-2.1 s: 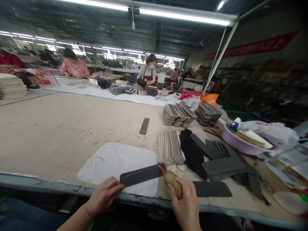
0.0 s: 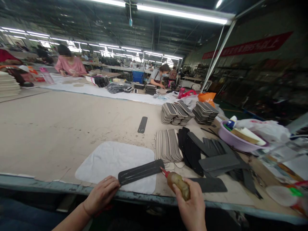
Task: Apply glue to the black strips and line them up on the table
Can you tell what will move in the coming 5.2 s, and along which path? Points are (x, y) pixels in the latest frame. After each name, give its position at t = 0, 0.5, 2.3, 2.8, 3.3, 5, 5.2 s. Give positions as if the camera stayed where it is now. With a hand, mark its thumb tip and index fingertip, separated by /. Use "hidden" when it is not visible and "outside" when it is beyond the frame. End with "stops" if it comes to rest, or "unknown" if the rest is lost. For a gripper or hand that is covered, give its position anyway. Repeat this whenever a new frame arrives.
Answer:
glue squeeze bottle with red nozzle: (178, 184) (178, 182) (215, 177) (217, 177) (219, 178) hidden (143, 185)
black rounded strip: (141, 172) (142, 172) (132, 111) (140, 121) (143, 122) (134, 123) (134, 123)
black rounded strip: (207, 185) (207, 185) (207, 185) (207, 185) (207, 185) (132, 175) (133, 173)
left hand: (117, 187)/(120, 188) (117, 187)/(120, 189) (120, 105)/(119, 105) (137, 130)/(137, 130) (140, 127)/(138, 129) (104, 192)/(111, 185) (102, 192)/(111, 185)
right hand: (176, 186)/(182, 180) (177, 185)/(182, 180) (224, 178)/(220, 173) unknown

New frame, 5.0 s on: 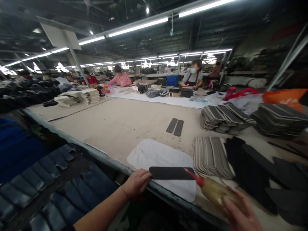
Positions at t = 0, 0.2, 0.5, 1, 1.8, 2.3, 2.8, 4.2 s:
glue squeeze bottle with red nozzle: hidden (185, 187) (171, 183) (180, 182) (175, 188) (193, 191) (182, 193) (210, 194)

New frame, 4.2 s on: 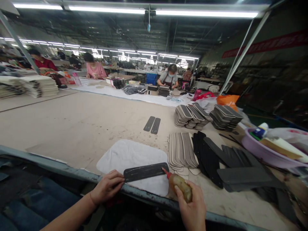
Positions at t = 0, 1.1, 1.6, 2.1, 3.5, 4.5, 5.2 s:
glue squeeze bottle with red nozzle: (180, 186) (142, 185) (167, 184) (231, 186) (239, 192) (278, 204) (249, 190)
black rounded strip: (146, 171) (147, 171) (145, 171) hidden (164, 126) stops
black rounded strip: (243, 176) (243, 176) (243, 176) (243, 176) (243, 176) (241, 173) (211, 160)
right hand: (177, 188)/(184, 182) (144, 188)/(147, 180) (168, 187)/(173, 179) (240, 190)/(239, 184) (253, 195)/(240, 185) (298, 214)/(283, 204) (270, 199)/(258, 192)

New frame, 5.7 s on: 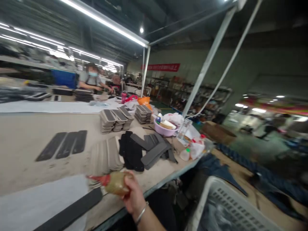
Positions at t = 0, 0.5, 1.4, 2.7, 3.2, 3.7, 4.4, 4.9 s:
glue squeeze bottle with red nozzle: (117, 183) (84, 215) outside outside outside outside (88, 220) (112, 198)
black rounded strip: hidden hidden outside outside outside outside outside (44, 229)
right hand: (127, 179)/(127, 173) (84, 219)/(99, 201) outside outside outside/(80, 223) outside (88, 224)/(95, 212) (111, 200)/(118, 191)

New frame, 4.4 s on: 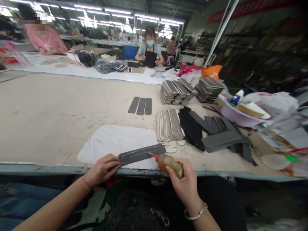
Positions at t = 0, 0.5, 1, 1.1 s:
glue squeeze bottle with red nozzle: (169, 165) (183, 159) (181, 166) (178, 167)
right hand: (169, 167)/(173, 162) (183, 160)/(188, 157) (180, 167)/(186, 163) (178, 168)/(183, 164)

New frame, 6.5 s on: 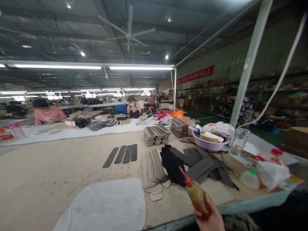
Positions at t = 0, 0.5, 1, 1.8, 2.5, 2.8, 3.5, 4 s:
glue squeeze bottle with red nozzle: (197, 196) (198, 193) (219, 199) (220, 199) (205, 198) (200, 198) (125, 217) (107, 225)
black rounded strip: (200, 168) (200, 168) (200, 168) (200, 167) (183, 174) (139, 194) (116, 208) (116, 207)
right hand: (204, 194)/(202, 193) (205, 194)/(204, 193) (228, 201)/(221, 196) (228, 200)/(222, 197) unknown

